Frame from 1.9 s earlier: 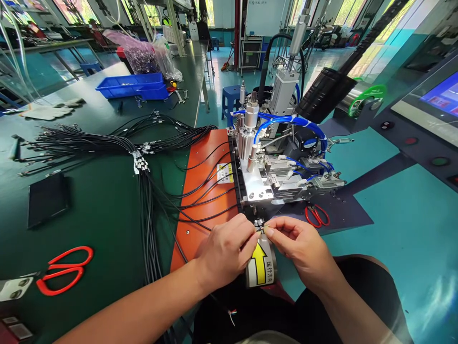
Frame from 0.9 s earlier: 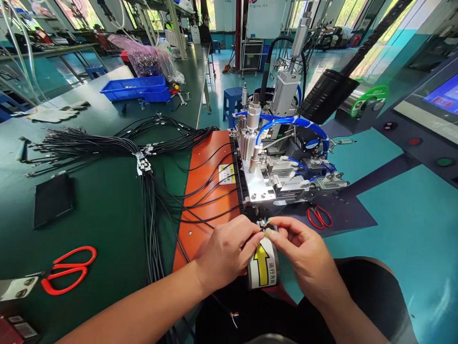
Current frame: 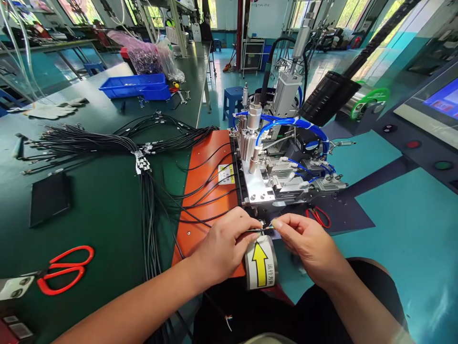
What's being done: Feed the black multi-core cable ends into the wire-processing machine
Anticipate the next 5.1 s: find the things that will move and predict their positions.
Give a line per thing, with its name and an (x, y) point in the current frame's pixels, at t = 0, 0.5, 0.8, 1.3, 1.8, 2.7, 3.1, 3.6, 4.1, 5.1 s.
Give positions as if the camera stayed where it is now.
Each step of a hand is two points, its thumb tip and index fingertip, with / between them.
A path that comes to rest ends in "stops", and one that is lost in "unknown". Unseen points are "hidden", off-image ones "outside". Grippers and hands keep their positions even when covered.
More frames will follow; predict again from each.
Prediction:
left hand: (256, 235)/(263, 232) (250, 228)/(259, 229) (248, 227)/(259, 228) (250, 227)/(258, 227) (248, 226)/(257, 227) (250, 227)/(256, 229) (251, 227)/(256, 230) (252, 229)/(258, 230) (252, 229)/(258, 230) (248, 232)/(255, 229)
right hand: (273, 220)/(274, 233) (269, 217)/(266, 227) (268, 217)/(265, 225) (267, 216)/(264, 224) (268, 217)/(265, 224) (269, 220)/(264, 226) (267, 224)/(265, 234) (268, 224)/(269, 233) (271, 219)/(269, 226) (267, 218)/(266, 225)

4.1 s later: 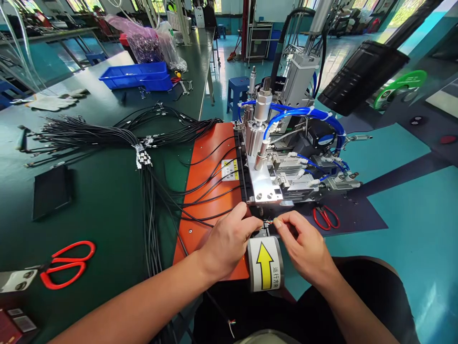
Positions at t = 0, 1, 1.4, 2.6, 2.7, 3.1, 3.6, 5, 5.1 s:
black multi-core cable: (182, 244) (182, 244) (179, 241) (206, 219) stops
left hand: (256, 229)/(263, 230) (253, 232)/(260, 228) (250, 229)/(252, 230) (268, 241)/(279, 239) (268, 241)/(277, 237) (266, 235)/(266, 239) (264, 232)/(261, 240) (267, 238)/(265, 242) (266, 237)/(265, 240)
right hand: (277, 219)/(275, 225) (273, 217)/(272, 224) (280, 220)/(277, 226) (284, 242)/(279, 235) (287, 242)/(284, 229) (292, 243)/(288, 229) (284, 250)/(279, 226) (282, 225)/(281, 238) (280, 223)/(279, 236)

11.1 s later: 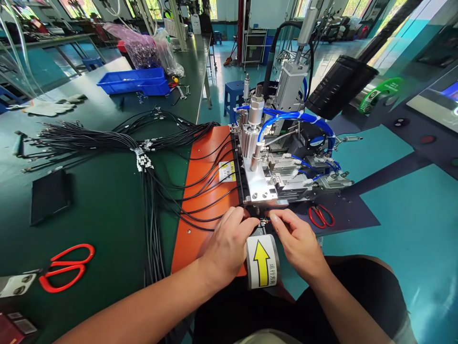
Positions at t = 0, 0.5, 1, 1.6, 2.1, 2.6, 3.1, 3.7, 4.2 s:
black multi-core cable: (198, 226) (197, 227) (198, 226) hidden hidden hidden (204, 219) stops
black multi-core cable: hidden hidden hidden (151, 217) (153, 212) (183, 221) (198, 215) (198, 221) (197, 222)
left hand: (250, 229)/(259, 225) (250, 232)/(258, 228) (245, 240)/(250, 246) (158, 212)/(146, 207) (168, 191)/(159, 190) (245, 240)/(249, 236) (265, 238)/(263, 240) (261, 236)/(257, 239) (261, 236)/(257, 240)
right hand: (273, 215)/(266, 217) (269, 216)/(267, 222) (273, 240)/(269, 244) outside/(171, 314) (138, 337)/(160, 270) (259, 241)/(253, 239) (282, 244)/(282, 228) (281, 229)/(275, 227) (282, 227)/(274, 229)

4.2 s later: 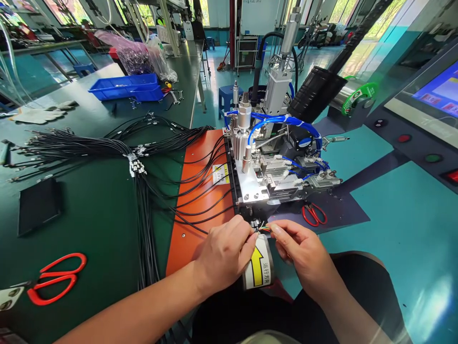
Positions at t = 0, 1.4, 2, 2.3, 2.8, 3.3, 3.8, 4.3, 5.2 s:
left hand: (254, 236)/(251, 241) (254, 236)/(252, 240) (254, 239)/(258, 242) (255, 241)/(258, 242) (255, 239)/(255, 240) (256, 238)/(255, 240) (251, 236)/(257, 232) (243, 229)/(255, 225) (245, 229)/(255, 225)
right hand: (274, 226)/(267, 229) (266, 230)/(261, 229) (268, 233)/(266, 240) (271, 235)/(268, 241) (273, 229)/(267, 235) (270, 226)/(267, 233) (268, 222)/(266, 230) (263, 217)/(261, 223) (263, 217)/(261, 224)

